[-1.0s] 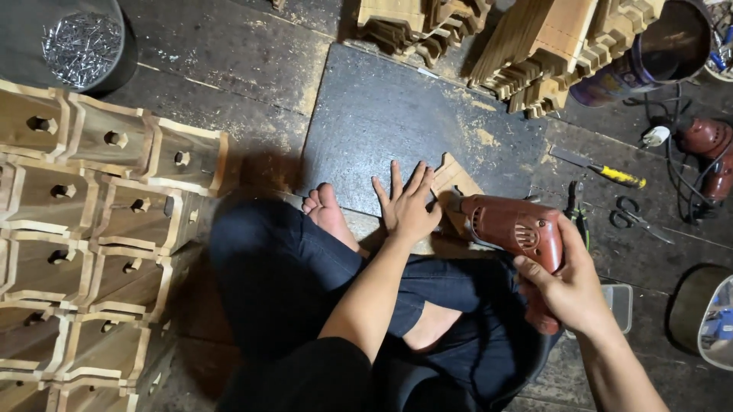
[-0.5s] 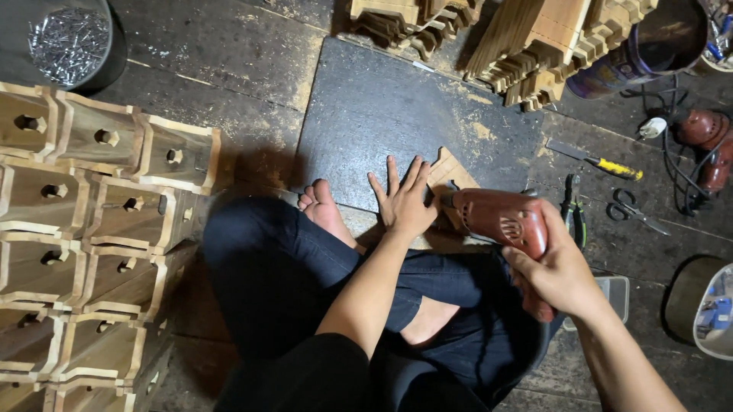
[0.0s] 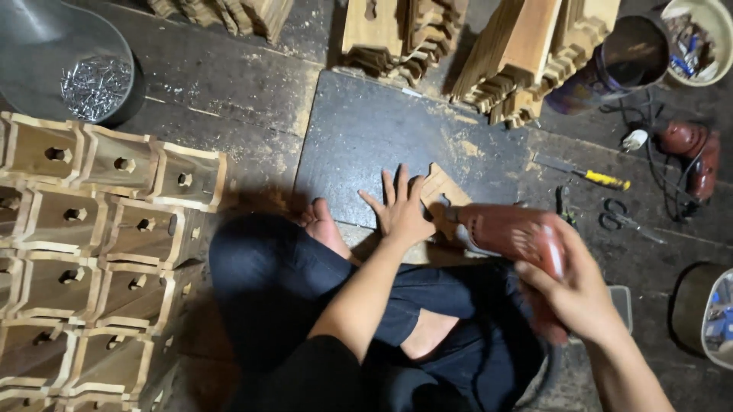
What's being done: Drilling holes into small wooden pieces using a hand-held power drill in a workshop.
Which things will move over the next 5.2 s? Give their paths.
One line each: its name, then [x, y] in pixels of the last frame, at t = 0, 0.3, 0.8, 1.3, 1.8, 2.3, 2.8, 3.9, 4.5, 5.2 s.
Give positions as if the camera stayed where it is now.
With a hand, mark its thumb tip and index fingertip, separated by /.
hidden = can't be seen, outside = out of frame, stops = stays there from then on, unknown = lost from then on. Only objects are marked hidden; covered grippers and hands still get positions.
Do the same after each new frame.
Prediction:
red power drill: [515, 236] [564, 249] [538, 261] [519, 261] [513, 260] [496, 253] [506, 221] [476, 205] [506, 232] [493, 233]
left hand: [429, 229]/[422, 179] [437, 220]/[449, 182] [438, 228]/[447, 189] [444, 229]/[435, 191] [444, 232]/[435, 191] [443, 242]/[434, 191] [418, 201]/[412, 179] [424, 213]/[414, 179] [434, 215]/[417, 177] [438, 214]/[416, 176]
right hand: [522, 267]/[546, 218] [569, 279]/[604, 237] [540, 295]/[570, 255] [523, 292]/[546, 250] [516, 291]/[537, 245] [497, 287]/[518, 235] [512, 253]/[533, 205] [477, 233]/[487, 183] [512, 261]/[528, 216] [498, 263]/[510, 212]

